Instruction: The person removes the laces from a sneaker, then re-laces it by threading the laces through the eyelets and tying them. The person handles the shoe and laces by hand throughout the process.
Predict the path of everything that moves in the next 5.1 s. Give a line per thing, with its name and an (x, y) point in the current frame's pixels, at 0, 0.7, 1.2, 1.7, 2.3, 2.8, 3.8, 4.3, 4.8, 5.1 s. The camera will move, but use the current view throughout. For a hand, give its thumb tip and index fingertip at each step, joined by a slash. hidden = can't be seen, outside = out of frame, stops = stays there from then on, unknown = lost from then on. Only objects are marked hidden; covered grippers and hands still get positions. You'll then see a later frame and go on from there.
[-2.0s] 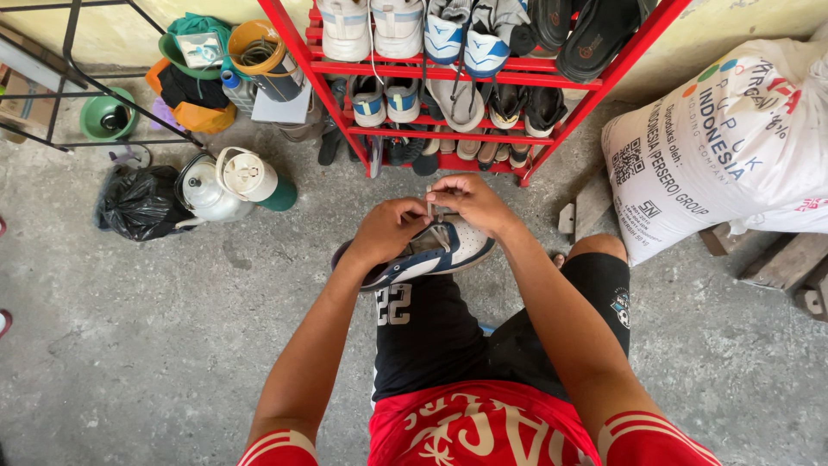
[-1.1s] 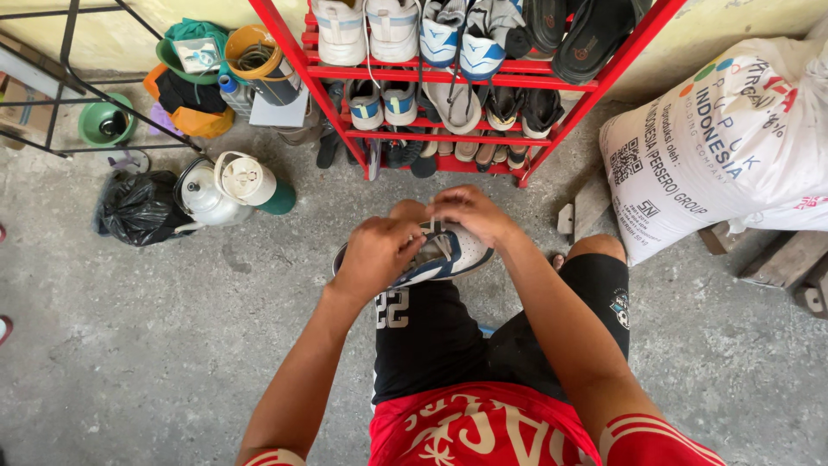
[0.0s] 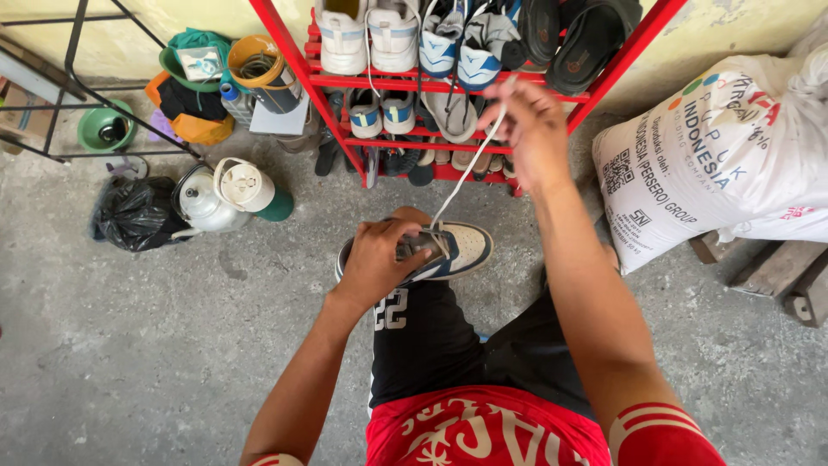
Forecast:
white shoelace: (463, 179) (462, 191) (451, 172) (454, 170) (462, 182) (442, 227) (438, 232) (433, 235) (430, 232) (428, 231)
left hand: (428, 256)/(417, 231) (424, 191)/(436, 186) (447, 132)/(457, 124) (457, 129)/(466, 116) (455, 142)/(457, 113) (422, 263)/(420, 250) (413, 269)/(413, 259) stops
right hand: (507, 89)/(493, 95) (456, 162)/(443, 163) (455, 204)/(449, 211) (499, 136)/(476, 123) (489, 138)/(475, 123) (459, 199)/(457, 185) (427, 269)/(431, 262) (427, 270)/(430, 271) stops

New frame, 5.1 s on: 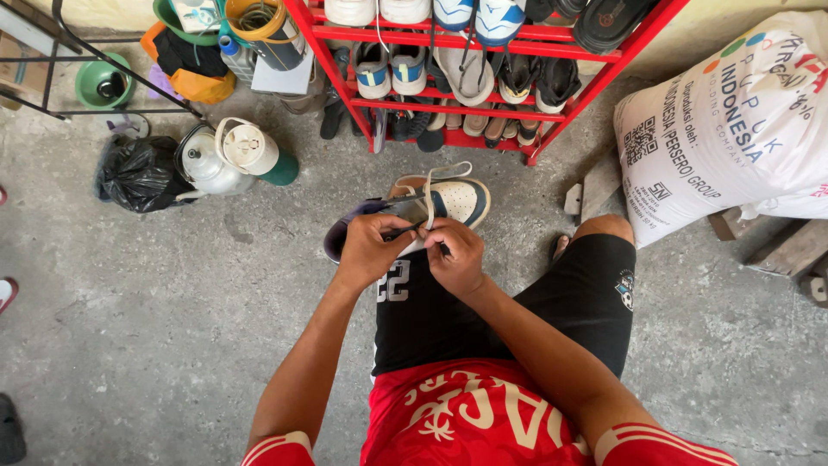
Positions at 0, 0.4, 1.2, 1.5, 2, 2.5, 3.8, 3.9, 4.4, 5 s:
navy and white sneaker: (411, 214) (414, 213) (414, 212) (410, 210) (416, 218) (419, 217) (417, 222) (417, 223) (419, 231) (414, 235)
white shoelace: (430, 197) (433, 193) (434, 188) (432, 187) (435, 197) (438, 207) (433, 205) (436, 204) (416, 183) (413, 195)
left hand: (414, 235)/(414, 228) (422, 230)/(413, 221) (420, 231)/(418, 221) (423, 233)/(421, 224) (409, 228)/(421, 226) (419, 238)/(422, 230) (430, 233)/(426, 228) (430, 227)/(422, 222) (420, 212)/(411, 199) (417, 223)/(411, 212)
right hand: (426, 234)/(432, 238) (428, 233)/(432, 228) (425, 231)/(428, 223) (426, 231)/(427, 222) (428, 236)/(428, 225) (441, 235)/(443, 222) (438, 212)/(436, 207) (443, 206)/(442, 199) (422, 226)/(428, 215) (425, 224)/(426, 222)

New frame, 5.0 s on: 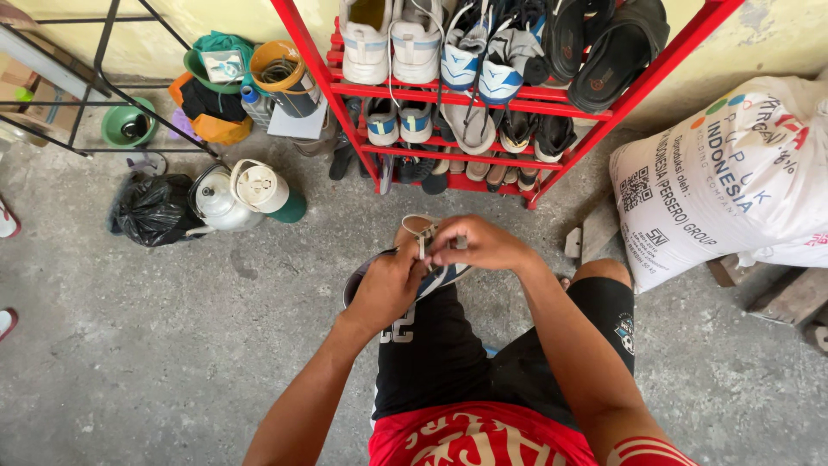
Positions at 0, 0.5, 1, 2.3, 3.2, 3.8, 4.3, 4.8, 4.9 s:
white shoelace: (420, 234) (429, 242) (419, 229) (427, 235) (432, 251) (408, 201) (424, 236) stops
left hand: (424, 261)/(418, 251) (434, 270)/(427, 266) (421, 262)/(415, 247) (435, 269)/(429, 266) (442, 276)/(435, 275) (433, 267)/(428, 265) (429, 258)/(426, 251) (430, 270)/(424, 267) (431, 272)/(423, 268)
right hand: (431, 261)/(432, 260) (427, 244)/(431, 238) (425, 263)/(429, 257) (426, 233)/(428, 239) (423, 234)/(425, 235) (430, 190)/(420, 175) (433, 266)/(431, 259) (430, 260)/(435, 253) (431, 258)/(434, 251)

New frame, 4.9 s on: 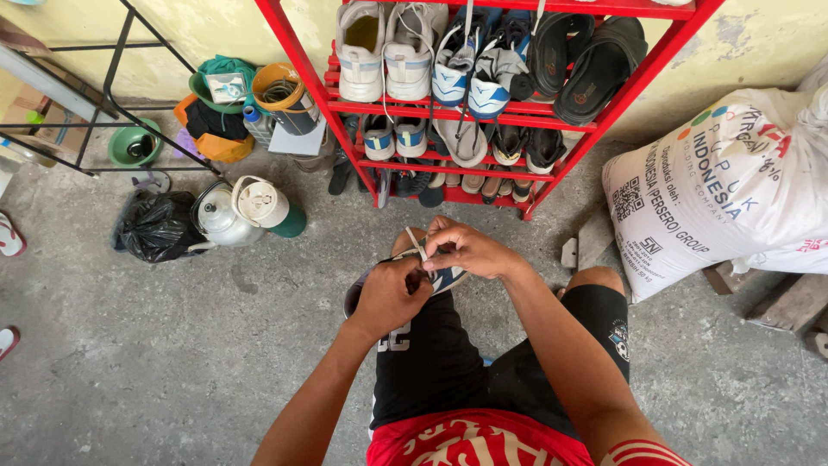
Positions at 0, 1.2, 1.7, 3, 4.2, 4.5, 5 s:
white shoelace: (419, 249) (427, 241) (431, 218) (444, 259) (432, 262) (431, 262) (441, 286)
left hand: (425, 282)/(418, 278) (425, 286)/(426, 278) (407, 251)/(395, 241) (427, 261)/(418, 261) (401, 281)/(383, 289) (406, 283)/(385, 290) (414, 293)/(394, 298)
right hand: (425, 269)/(429, 262) (415, 207)/(414, 210) (417, 149)/(407, 163) (432, 220)/(427, 215) (422, 274)/(428, 274) (422, 268)/(422, 270) (425, 271)/(430, 269)

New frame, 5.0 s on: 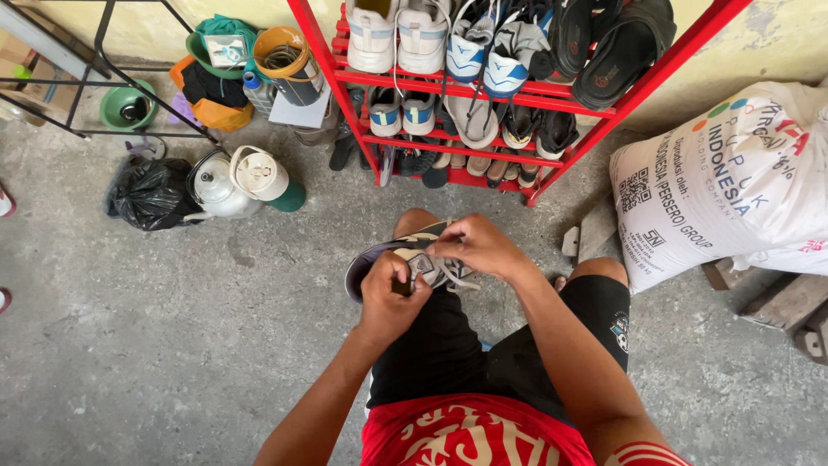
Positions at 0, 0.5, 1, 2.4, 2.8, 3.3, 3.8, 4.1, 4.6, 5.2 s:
navy and white sneaker: (417, 259) (420, 260) (429, 254) (432, 257) (429, 259) (424, 259) (426, 257) (426, 258) (435, 254) (435, 256)
white shoelace: (446, 268) (435, 247) (427, 214) (428, 220) (431, 227) (430, 248) (425, 246) (420, 238) (435, 209) (442, 197)
left hand: (420, 274)/(400, 277) (421, 269)/(407, 254) (411, 256)/(411, 225) (417, 222)/(415, 218) (430, 243)/(426, 237) (421, 230)/(411, 229) (416, 228)/(409, 224) (411, 226)/(407, 224) (423, 236)/(413, 220) (417, 213)/(390, 188)
right hand: (431, 252)/(436, 250) (434, 207)/(431, 210) (443, 137)/(437, 143) (425, 189)/(424, 193) (430, 192)/(424, 196) (430, 253)/(437, 251) (420, 234)/(427, 225) (415, 247)/(418, 236) (428, 167)/(427, 167) (426, 132)/(424, 133)

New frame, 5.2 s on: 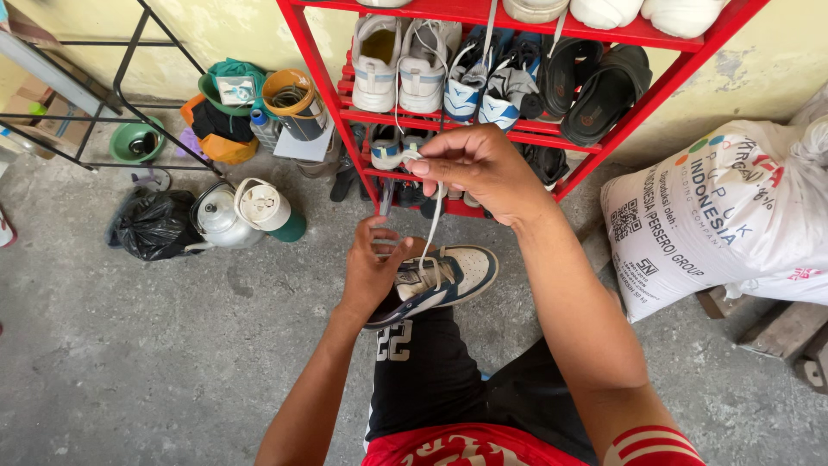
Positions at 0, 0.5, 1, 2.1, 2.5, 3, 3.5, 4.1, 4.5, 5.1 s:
white shoelace: (432, 227) (439, 200) (442, 184) (499, 154) (477, 242) (445, 263) (446, 268) stops
left hand: (410, 242)/(384, 218) (411, 247)/(394, 227) (412, 248)/(398, 228) (409, 264)/(406, 253) (404, 259)/(402, 249) (403, 260)/(404, 249) (408, 264)/(409, 253) stops
right hand: (417, 167)/(416, 168) (446, 101)/(474, 71) (470, 98)/(462, 81) (585, 25)/(598, 17) (503, 183)/(504, 177) (418, 242)/(415, 236) (422, 251)/(420, 249) (420, 252)/(416, 249) (420, 254)/(417, 254) (423, 257)/(419, 255)

